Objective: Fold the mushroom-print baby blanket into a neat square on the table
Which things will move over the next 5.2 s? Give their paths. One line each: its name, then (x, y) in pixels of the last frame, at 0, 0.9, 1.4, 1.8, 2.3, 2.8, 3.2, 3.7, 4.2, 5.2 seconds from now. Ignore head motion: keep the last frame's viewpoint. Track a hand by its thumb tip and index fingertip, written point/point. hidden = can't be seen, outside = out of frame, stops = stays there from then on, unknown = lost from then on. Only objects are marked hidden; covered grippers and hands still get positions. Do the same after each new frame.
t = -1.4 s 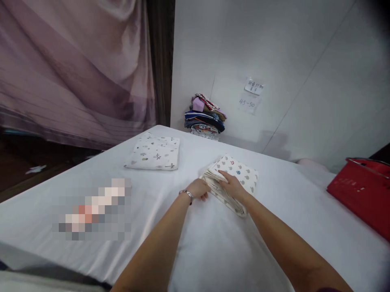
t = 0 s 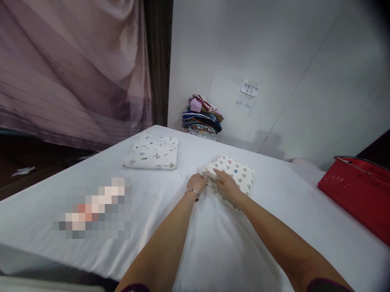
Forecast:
left hand: (206, 180)/(205, 183) (213, 185)/(216, 182) (212, 184)/(214, 187) (215, 187)/(219, 187) (220, 189)/(219, 191) (222, 190)/(220, 192) (223, 192)/(222, 193) (224, 192)/(223, 194) (220, 193)/(222, 194) (222, 197)/(225, 197)
right hand: (219, 180)/(214, 170) (221, 178)/(214, 166) (221, 177)/(217, 163) (221, 176)/(217, 164) (222, 176)/(219, 164) (222, 176)/(219, 164) (223, 176)/(220, 166) (221, 178)/(219, 170) (241, 166)/(242, 164) (242, 179)/(241, 174)

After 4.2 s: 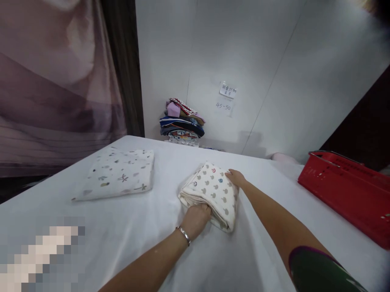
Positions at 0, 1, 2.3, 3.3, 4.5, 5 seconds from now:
left hand: (206, 213)/(208, 213) (208, 217)/(211, 216) (210, 219)/(210, 220) (196, 206)/(194, 207) stops
right hand: (226, 173)/(227, 171) (228, 191)/(226, 185) (221, 212)/(215, 199) (223, 221)/(212, 203) (219, 216)/(205, 202) (200, 204)/(192, 188)

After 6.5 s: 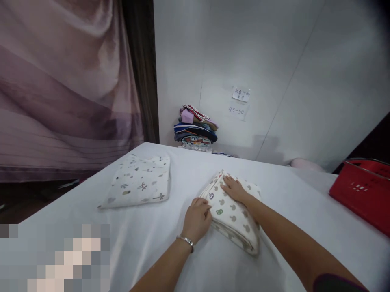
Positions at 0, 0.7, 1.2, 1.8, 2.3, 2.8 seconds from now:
cream mushroom-print baby blanket: (231, 209) (232, 208) (255, 217) (253, 216) stops
left hand: (209, 212)/(214, 210) (205, 202)/(200, 195) (233, 227)/(229, 224) (229, 219)/(224, 213) (235, 228)/(230, 218) (237, 232)/(236, 226)
right hand: (223, 185)/(223, 178) (256, 203)/(263, 200) (273, 208)/(278, 201) (231, 200)/(232, 192) (228, 200)/(228, 198) (229, 198)/(227, 194)

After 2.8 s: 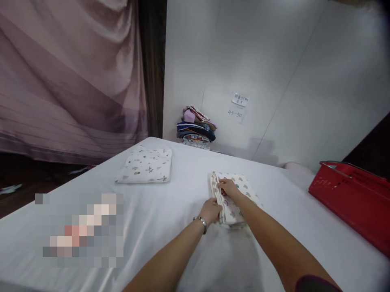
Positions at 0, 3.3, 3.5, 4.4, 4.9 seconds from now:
cream mushroom-print baby blanket: (235, 197) (239, 199) (238, 198) (210, 186) (210, 188)
left hand: (221, 208)/(221, 205) (218, 170)/(220, 177) unknown
right hand: (218, 184)/(218, 182) (220, 195)/(217, 186) (218, 196)/(215, 189) (239, 194)/(240, 191) (233, 187)/(234, 185)

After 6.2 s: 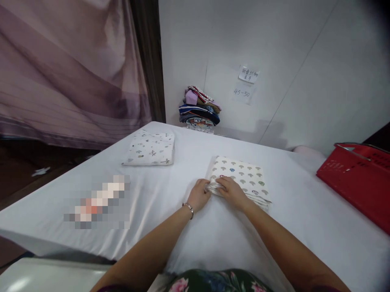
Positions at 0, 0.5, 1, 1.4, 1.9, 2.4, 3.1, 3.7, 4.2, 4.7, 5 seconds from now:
left hand: (209, 193)/(212, 183) (214, 189)/(213, 187) (214, 187)/(211, 187) (211, 185)/(211, 190) (207, 184)/(206, 183) (212, 194)/(209, 183) (208, 190)/(209, 186) stops
right hand: (219, 188)/(214, 182) (218, 186)/(214, 184) (218, 185)/(214, 185) (215, 190)/(213, 185) (219, 184)/(216, 182) (218, 185)/(216, 182) (217, 192)/(215, 182) (216, 189)/(213, 184) (213, 186)/(212, 186) (228, 195)/(225, 187) (269, 206)/(266, 197)

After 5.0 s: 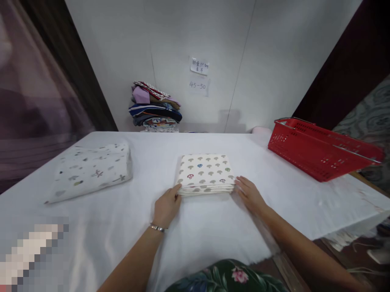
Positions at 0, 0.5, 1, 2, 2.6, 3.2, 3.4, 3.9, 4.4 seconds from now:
left hand: (177, 195)/(180, 186) (182, 193)/(181, 185) (184, 187)/(182, 184) (181, 184)/(179, 187) (180, 184)/(175, 180) (180, 185)/(176, 181) (179, 185)/(175, 180) stops
right hand: (237, 189)/(234, 181) (237, 178)/(240, 185) (234, 179)/(239, 184) (232, 182)/(237, 184) (232, 186)/(236, 188) (232, 183)/(235, 187) (232, 180)/(231, 181) (232, 173)/(231, 174) (230, 183)/(231, 189)

